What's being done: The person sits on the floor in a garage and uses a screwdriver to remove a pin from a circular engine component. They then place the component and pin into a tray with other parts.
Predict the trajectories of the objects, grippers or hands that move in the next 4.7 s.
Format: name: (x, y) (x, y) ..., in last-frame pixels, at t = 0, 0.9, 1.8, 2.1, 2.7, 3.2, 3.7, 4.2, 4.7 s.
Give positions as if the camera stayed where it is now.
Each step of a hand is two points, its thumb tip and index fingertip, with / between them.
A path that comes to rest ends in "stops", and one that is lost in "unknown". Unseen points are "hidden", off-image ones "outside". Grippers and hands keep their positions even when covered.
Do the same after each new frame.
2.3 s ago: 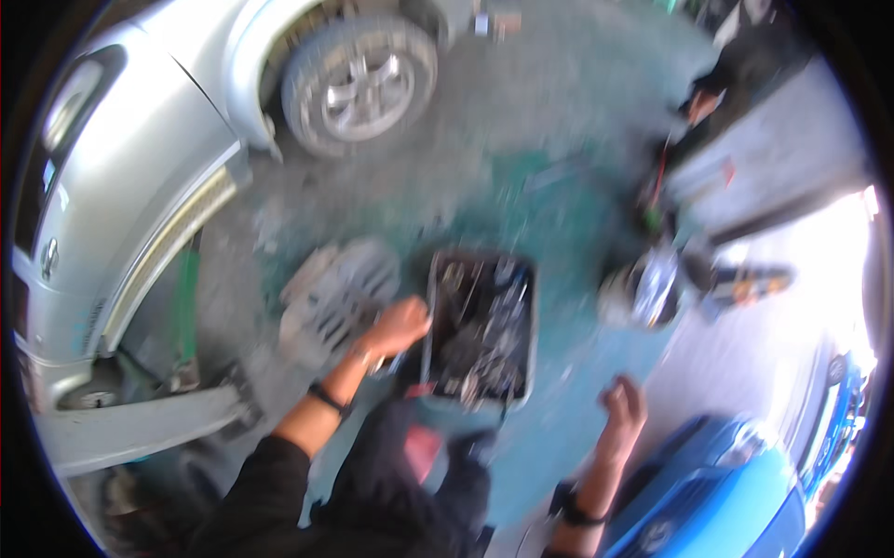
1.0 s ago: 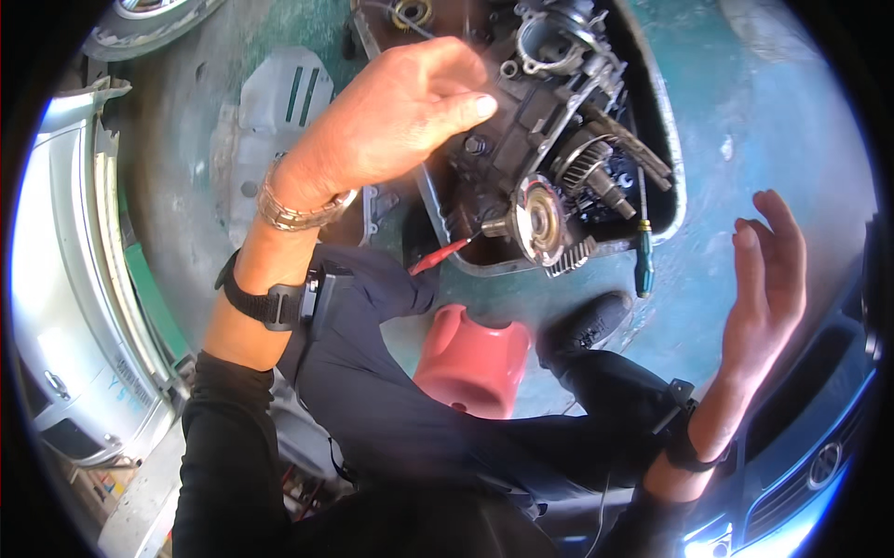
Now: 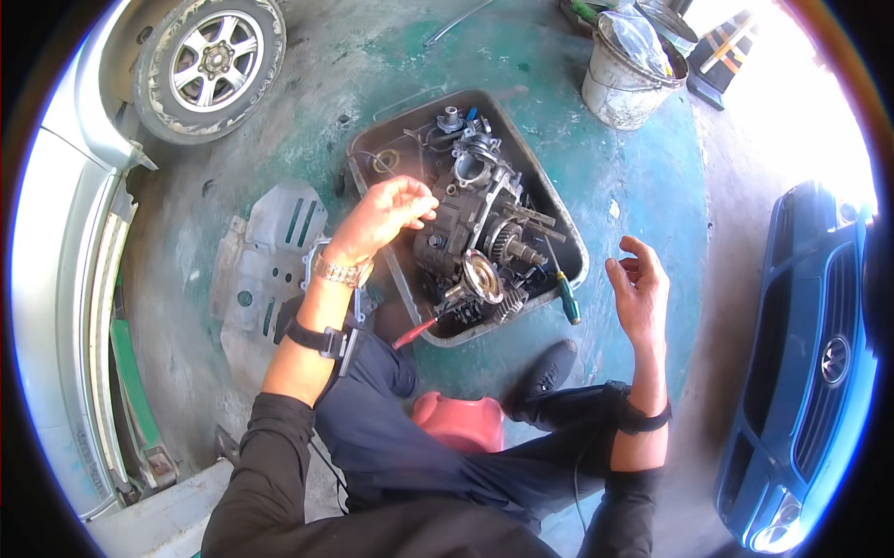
round metal flanged housing with brass centre: (479, 278) (479, 278) (479, 278) (479, 278) (487, 277) (501, 273) (543, 246) (553, 216) (579, 230)
small dark metal pin: hidden (580, 240) (556, 260) (525, 282) (524, 276) (538, 272) hidden hidden hidden
left hand: (429, 202)/(433, 204) (421, 207)/(423, 205) (423, 198)/(422, 197) (467, 241)/(459, 253) (492, 273)/(473, 287) (495, 284)/(486, 286) (534, 255)/(533, 262) (564, 255)/(548, 251) (563, 274)/(559, 253)
right hand: (611, 264)/(622, 243) (568, 242)/(575, 228) (548, 264)/(557, 252) (513, 290)/(524, 269) (514, 285)/(522, 263) (530, 283)/(536, 263) (573, 238)/(555, 237) (608, 233)/(589, 221) (611, 212)/(606, 208)

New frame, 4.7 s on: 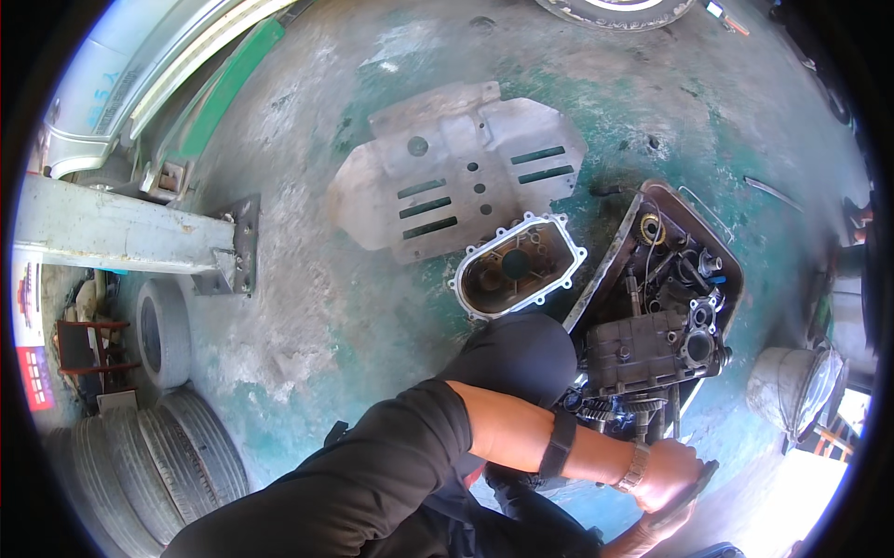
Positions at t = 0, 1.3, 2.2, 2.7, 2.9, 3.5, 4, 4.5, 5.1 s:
round metal flanged housing with brass centre: (691, 490) (737, 383) (731, 398) (726, 417) (723, 419) (727, 280) (657, 250) (616, 240) (624, 269)
left hand: (659, 498)/(671, 483) (710, 410)/(715, 376) (714, 417)/(712, 386) (719, 437)/(718, 408) (714, 443)/(715, 411) (737, 328)/(736, 272) (671, 265)/(648, 235) (654, 278)/(635, 258) (656, 288)/(645, 272)
right hand: (700, 478)/(699, 465) (515, 252)/(524, 249) (527, 237)/(526, 238) (584, 280)/(578, 277) (607, 286)/(602, 281) (776, 316)/(774, 314) (751, 309)/(754, 302) (712, 293)/(711, 279) (722, 301)/(726, 294)

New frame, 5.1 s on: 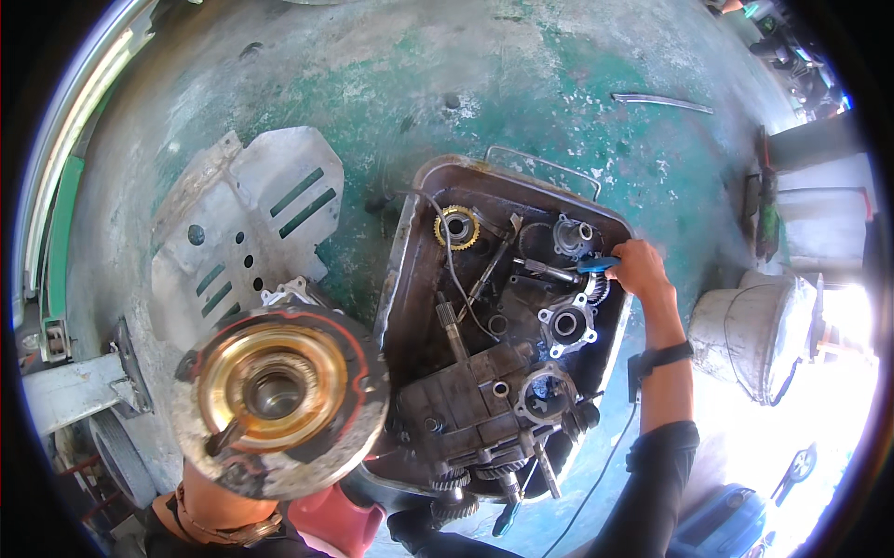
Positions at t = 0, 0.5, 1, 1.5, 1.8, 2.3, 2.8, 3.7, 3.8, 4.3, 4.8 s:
round metal flanged housing with brass centre: (279, 400) (391, 508) outside outside outside outside (453, 553) outside outside outside outside
blue-handled screwdriver: (584, 266) (676, 492) outside outside outside outside outside outside outside outside outside
left hand: (333, 417)/(333, 380) (411, 551)/(424, 503) outside outside outside outside (430, 556)/(466, 545) outside outside outside outside
right hand: (611, 274)/(616, 262) (654, 513)/(658, 492) outside outside/(520, 542) outside/(499, 532) (528, 553)/(519, 541) outside outside outside outside outside

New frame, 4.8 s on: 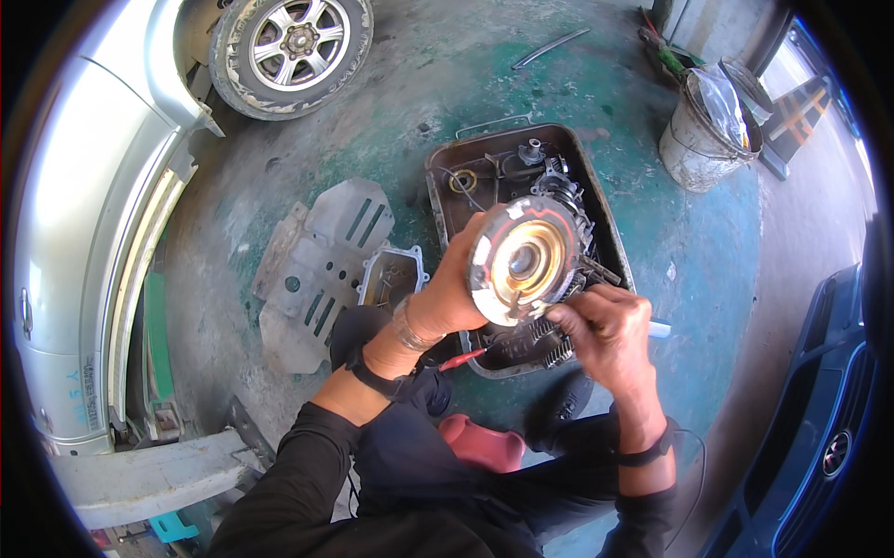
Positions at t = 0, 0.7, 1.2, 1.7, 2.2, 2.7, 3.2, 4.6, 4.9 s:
round metal flanged housing with brass centre: (524, 261) (515, 222) (510, 235) (520, 262) (516, 268) (528, 281) (510, 264) (519, 260) (520, 259)
blue-handled screwdriver: (601, 318) (599, 301) (596, 302) (607, 316) (613, 320) (612, 318) (615, 321) (600, 340) (600, 340)
left hand: (536, 309)/(530, 218) (530, 266)/(528, 223) (531, 267)/(505, 195) (538, 302)/(521, 212) (528, 315)/(515, 219) (528, 329)/(527, 243) (503, 315)/(500, 246) (533, 307)/(530, 232) (534, 306)/(531, 230)
right hand: (544, 316)/(569, 318) (576, 291)/(591, 304) (582, 293)/(604, 314) (575, 294)/(594, 312) (577, 300)/(598, 318) (570, 299)/(592, 311) (582, 303)/(601, 317) (547, 324)/(577, 336) (548, 322)/(576, 335)

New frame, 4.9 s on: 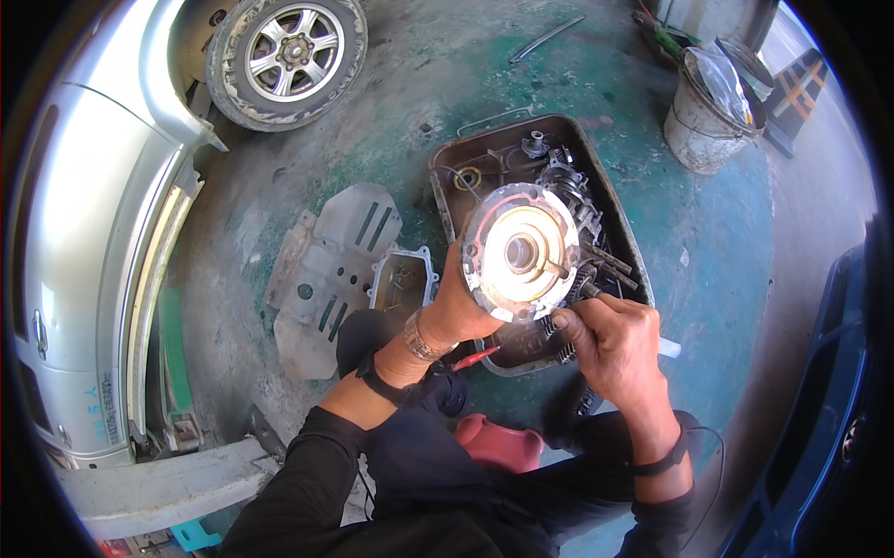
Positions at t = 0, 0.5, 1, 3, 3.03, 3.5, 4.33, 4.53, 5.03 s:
left hand: (539, 300)/(530, 222) (548, 303)/(536, 216) (546, 305)/(539, 227) (536, 313)/(517, 218) (536, 313)/(519, 219) (540, 314)/(524, 221) (531, 309)/(507, 227) (532, 312)/(515, 226) (545, 309)/(515, 221)

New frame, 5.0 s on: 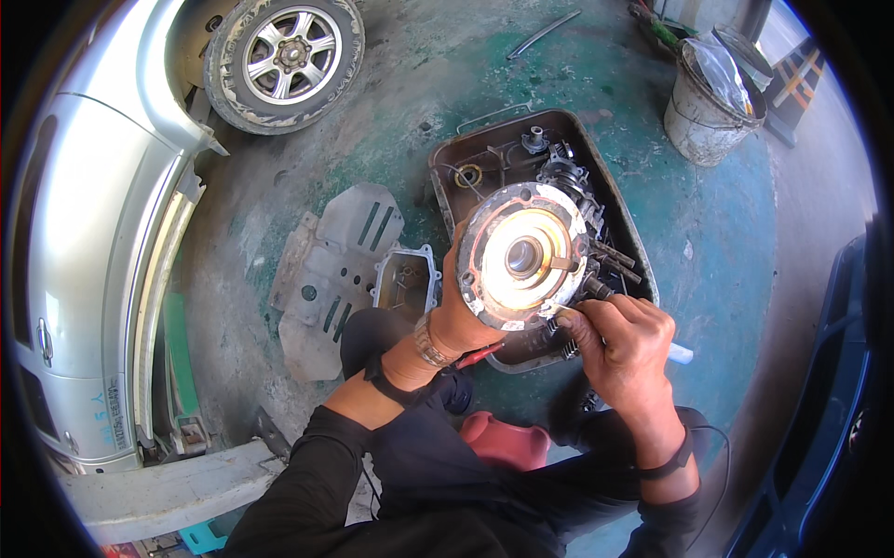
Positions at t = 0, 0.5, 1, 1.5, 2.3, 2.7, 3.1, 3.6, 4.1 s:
left hand: (547, 304)/(514, 216) (548, 306)/(528, 228) (531, 308)/(520, 244) (544, 312)/(517, 223) (548, 310)/(529, 224) (555, 309)/(529, 212) (555, 297)/(524, 209) (541, 292)/(526, 220) (555, 304)/(538, 214)

